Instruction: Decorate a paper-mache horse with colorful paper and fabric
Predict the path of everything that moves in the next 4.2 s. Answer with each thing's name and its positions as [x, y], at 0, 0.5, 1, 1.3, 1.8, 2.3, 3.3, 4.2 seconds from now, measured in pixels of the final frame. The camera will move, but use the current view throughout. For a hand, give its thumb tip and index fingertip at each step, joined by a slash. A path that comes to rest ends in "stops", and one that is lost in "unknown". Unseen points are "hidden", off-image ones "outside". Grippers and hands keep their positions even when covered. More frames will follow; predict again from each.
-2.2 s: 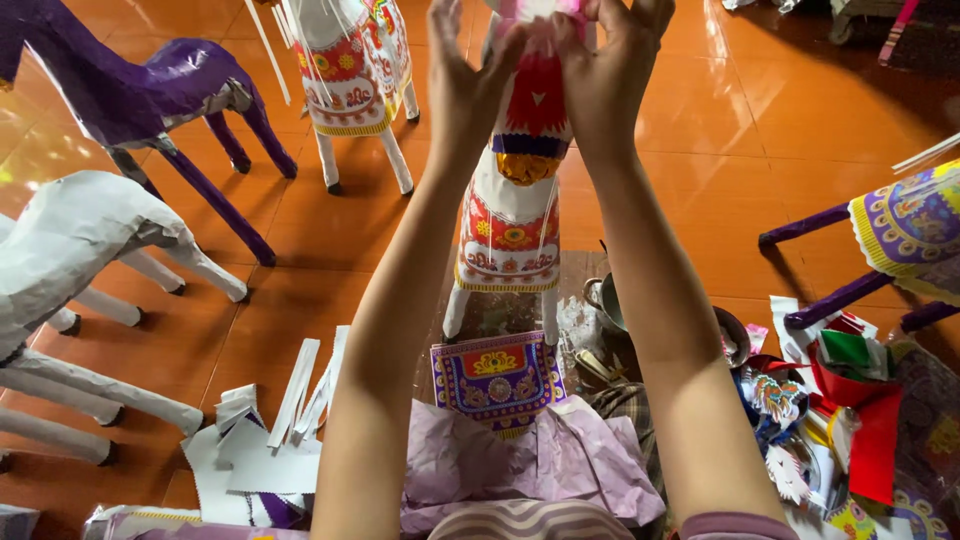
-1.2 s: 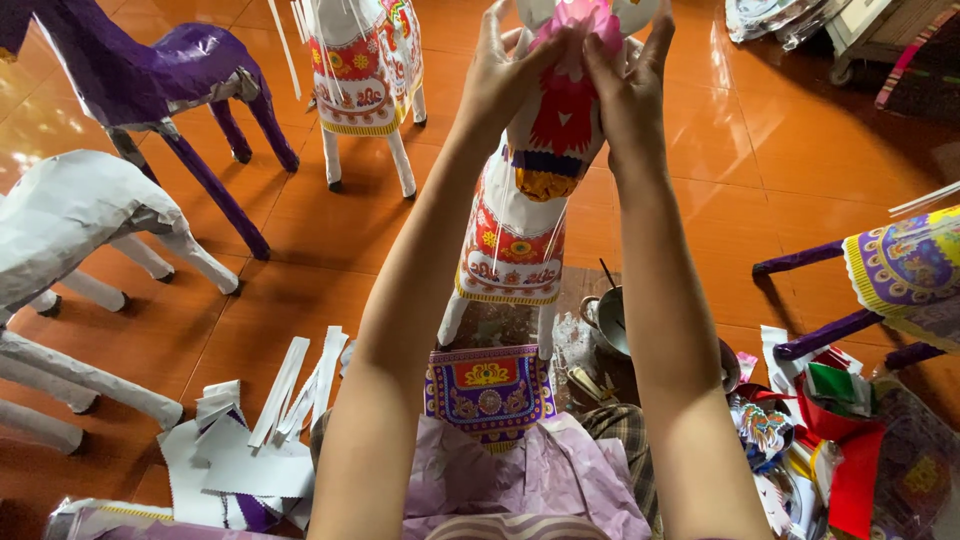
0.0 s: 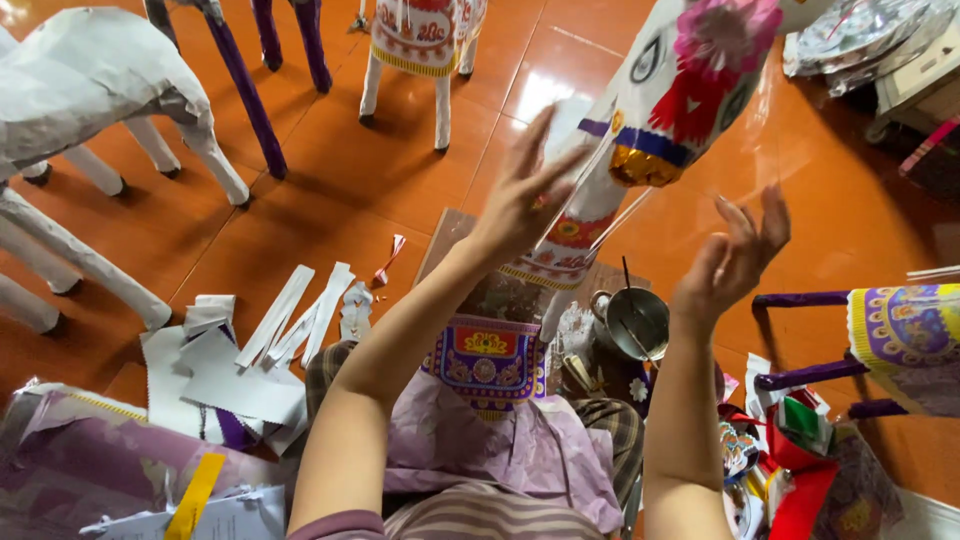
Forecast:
white paper-mache horse with red trim and pink flower: [585, 202] [555, 203] [554, 142] [663, 102] [732, 159] [628, 200] [555, 258] [622, 249]
left hand: [580, 186]/[592, 152] [466, 297]/[462, 266] [487, 237]/[480, 223] [518, 229]/[517, 217] [510, 353]/[505, 347] [448, 315]/[450, 303] [152, 525]/[141, 518] [492, 314]/[495, 306]
right hand: [720, 231]/[715, 201] [559, 311]/[571, 278] [559, 267]/[569, 249] [612, 207]/[631, 200] [650, 222]/[665, 223] [524, 290]/[544, 291] [475, 297]/[500, 290] [725, 460]/[728, 461]

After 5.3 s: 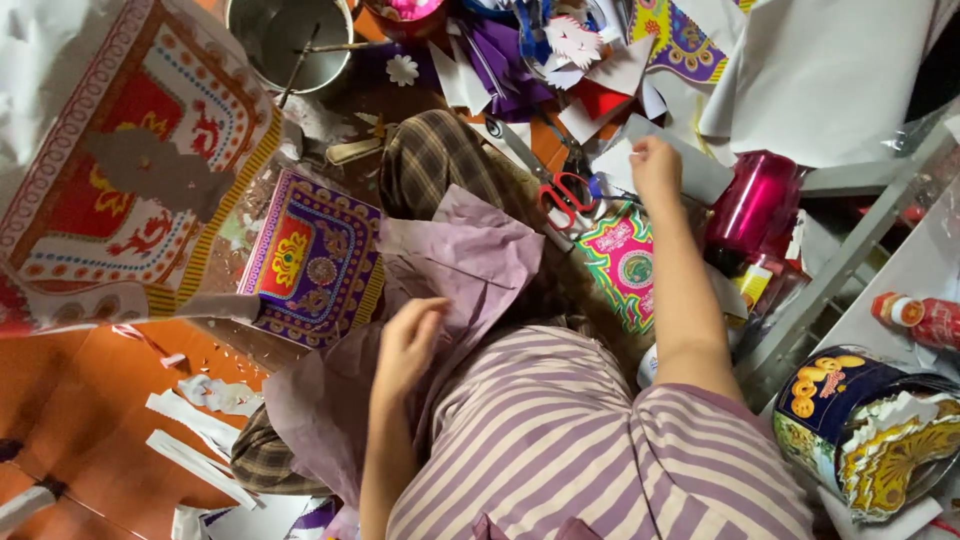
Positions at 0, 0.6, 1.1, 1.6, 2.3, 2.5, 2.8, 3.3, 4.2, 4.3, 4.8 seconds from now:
pink and green paper saddle cutout: [627, 267] [620, 253] [585, 229] [202, 324] [276, 252] [300, 288] [274, 286] [279, 302] [260, 257] [257, 264] [277, 246]
thin dark glue brush: [298, 66] hidden hidden hidden hidden hidden hidden hidden [293, 69] [297, 118] [244, 277]
left hand: [436, 315]/[449, 303] [324, 291]/[324, 287] [293, 283]/[290, 276] [275, 302]/[270, 289] [315, 284]/[272, 261] [295, 290]/[280, 274] [283, 298]/[280, 283] [299, 304]/[275, 288] [275, 269]/[268, 254] [276, 276]/[278, 262] [299, 261]/[289, 249]
right hand: [632, 158]/[631, 156] [626, 230]/[639, 198] [625, 132]/[625, 99] [222, 283]/[188, 263] [263, 280]/[283, 255] [289, 211]/[289, 197] [312, 78]/[308, 40] [307, 57]/[311, 49] [337, 119]/[326, 105] [342, 158]/[321, 147] [265, 260]/[271, 263]

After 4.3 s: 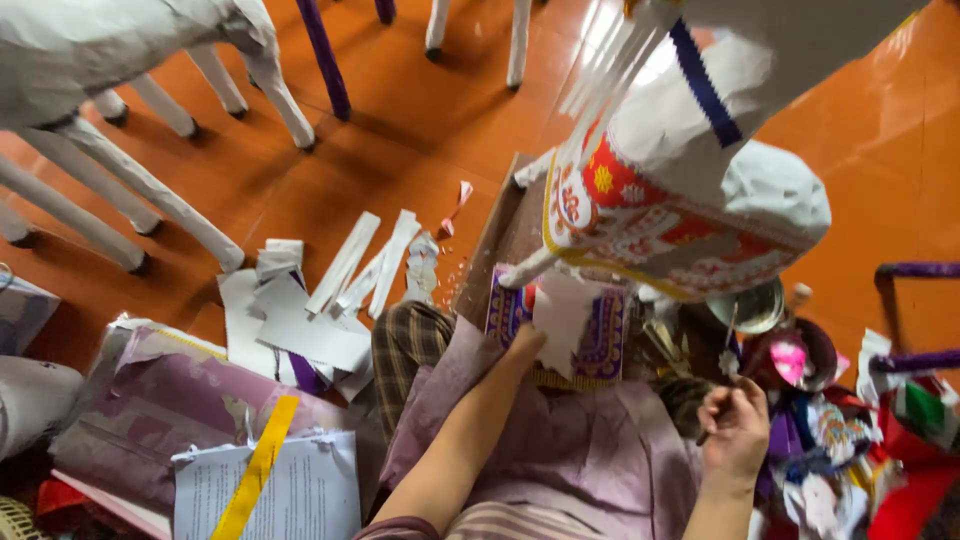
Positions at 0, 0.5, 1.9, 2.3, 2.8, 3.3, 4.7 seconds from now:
pink and green paper saddle cutout: [561, 318] [557, 320] [572, 314] [567, 312] [559, 314] [564, 314] [713, 318]
thin dark glue brush: [754, 360] [576, 324] [604, 307] [612, 319] [593, 305] [635, 315] hidden
left hand: [552, 332]/[559, 329] [551, 339]/[550, 327] [561, 323]/[550, 328] [565, 335]/[550, 327] [556, 328]/[542, 331] [559, 324]/[549, 327] [665, 302]/[671, 251]
right hand: [735, 393]/[736, 377] [596, 336]/[587, 337] [610, 318]/[605, 328] [610, 324]/[607, 325] [593, 323]/[586, 331] [630, 343]/[623, 321] [727, 315]/[734, 305]

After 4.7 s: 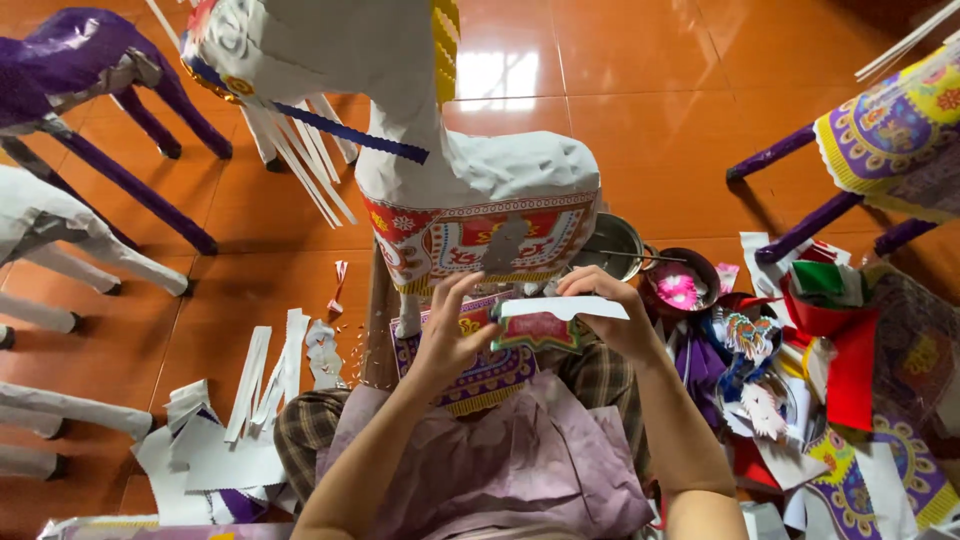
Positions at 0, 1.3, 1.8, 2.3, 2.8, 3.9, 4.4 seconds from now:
pink and green paper saddle cutout: [549, 320] [516, 145] [519, 141] [525, 161] [537, 176] [530, 155] [528, 159]
left hand: [503, 324]/[488, 278] [491, 144]/[492, 153] [549, 187]/[518, 138] [528, 199]/[520, 181] [545, 223]/[530, 170] [501, 177]/[520, 141] [532, 158]/[507, 142]
right hand: [561, 311]/[562, 300] [539, 146]/[536, 131] [545, 143]/[541, 129] [507, 128]/[491, 124] [487, 120]/[500, 158] [540, 213]/[547, 148] [546, 214]/[553, 158]

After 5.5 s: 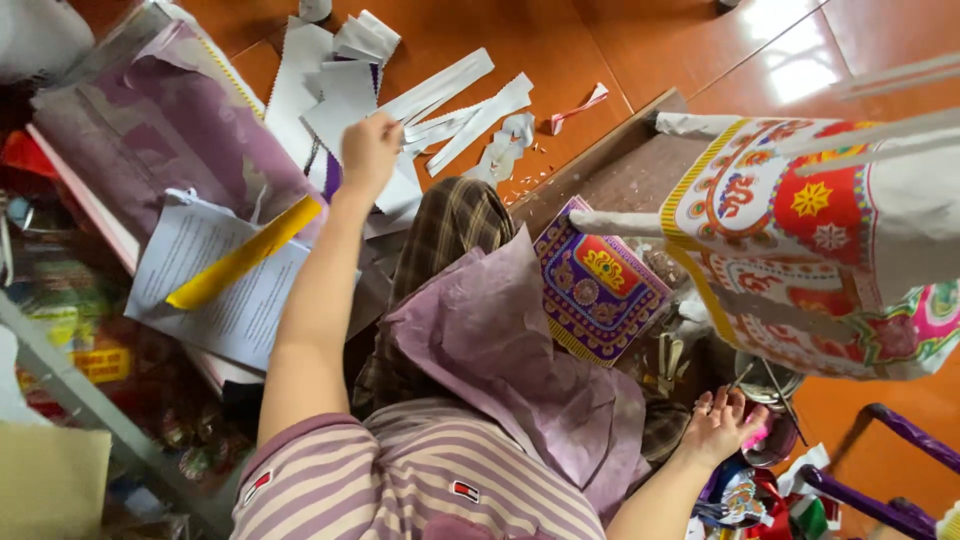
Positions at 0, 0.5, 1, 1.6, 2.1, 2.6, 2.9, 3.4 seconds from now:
thin dark glue brush: [741, 376] [741, 376] [741, 376] [741, 383] [735, 361] [741, 350] [732, 359] outside
white fringed paper strip: [435, 87] [435, 87] [414, 102] [431, 69] [441, 27] [493, 80] [569, 117] [630, 187]
left hand: [398, 130]/[404, 131] [480, 74]/[479, 58] [473, 68]/[479, 64] [468, 17]/[467, 20] [481, 2]/[483, 1] [562, 73]/[571, 63] [619, 135]/[637, 128] [695, 210]/[711, 213]
right hand: [733, 402]/[766, 404] [730, 424]/[746, 421] [736, 419]/[760, 415] [731, 399]/[747, 402] [733, 390]/[743, 384] [739, 383]/[744, 373] [758, 397]/[756, 388] [916, 409]/[959, 398]

